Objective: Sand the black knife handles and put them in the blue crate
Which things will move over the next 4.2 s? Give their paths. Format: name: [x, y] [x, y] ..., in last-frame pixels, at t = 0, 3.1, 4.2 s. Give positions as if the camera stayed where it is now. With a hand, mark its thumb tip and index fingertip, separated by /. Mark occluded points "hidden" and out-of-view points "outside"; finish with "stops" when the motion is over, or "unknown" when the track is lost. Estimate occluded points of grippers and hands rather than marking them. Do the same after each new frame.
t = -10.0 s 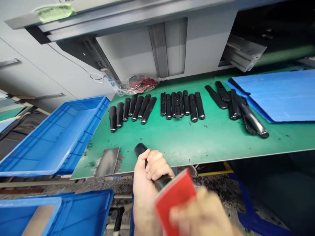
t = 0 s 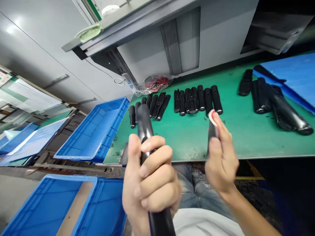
red sanding pad: [213, 131] [213, 119] [185, 147]
black knife handle: [153, 174] [202, 183] [177, 175]
left hand: [142, 132]/[147, 146] [172, 161]/[186, 162] [179, 166]/[180, 152]
right hand: [211, 141]/[209, 121] [204, 142]/[197, 134] [187, 163]/[178, 155]

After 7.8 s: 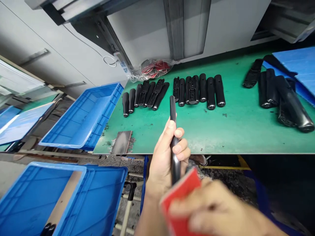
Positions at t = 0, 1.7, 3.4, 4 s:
red sanding pad: [183, 203] outside [215, 130] [206, 181]
black knife handle: [294, 105] [256, 95] [164, 179] [182, 148]
left hand: [172, 124]/[174, 126] [300, 73]/[276, 68] [164, 201]/[172, 165] [162, 127]/[165, 118]
right hand: outside/[180, 217] outside [226, 155]/[209, 119] [191, 187]/[196, 158]

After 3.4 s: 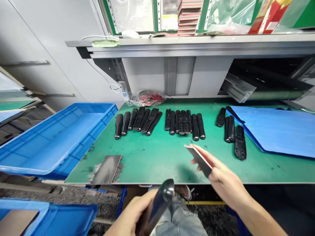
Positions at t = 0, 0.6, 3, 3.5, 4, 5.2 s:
red sanding pad: [199, 160] [196, 205] [208, 205] [198, 189] [191, 160] [176, 164]
black knife handle: [157, 210] [177, 176] [155, 164] [160, 175] [154, 174] [143, 191]
left hand: [163, 229]/[167, 192] [162, 155]/[161, 146] [147, 142]/[149, 139] [155, 153]/[151, 160] [143, 153]/[140, 163] [138, 158]/[131, 171]
right hand: [208, 182]/[195, 151] [183, 214]/[188, 184] [192, 222]/[199, 194] [196, 213]/[201, 188] [187, 170]/[187, 157] [174, 171]/[175, 165]

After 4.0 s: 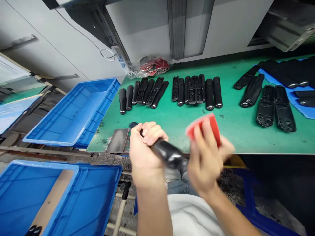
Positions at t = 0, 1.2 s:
red sanding pad: [204, 131] [184, 136]
black knife handle: [158, 147] [147, 162]
left hand: [145, 125]/[142, 136] [139, 130]/[132, 143]
right hand: [199, 143]/[199, 128] [181, 144]/[183, 138]

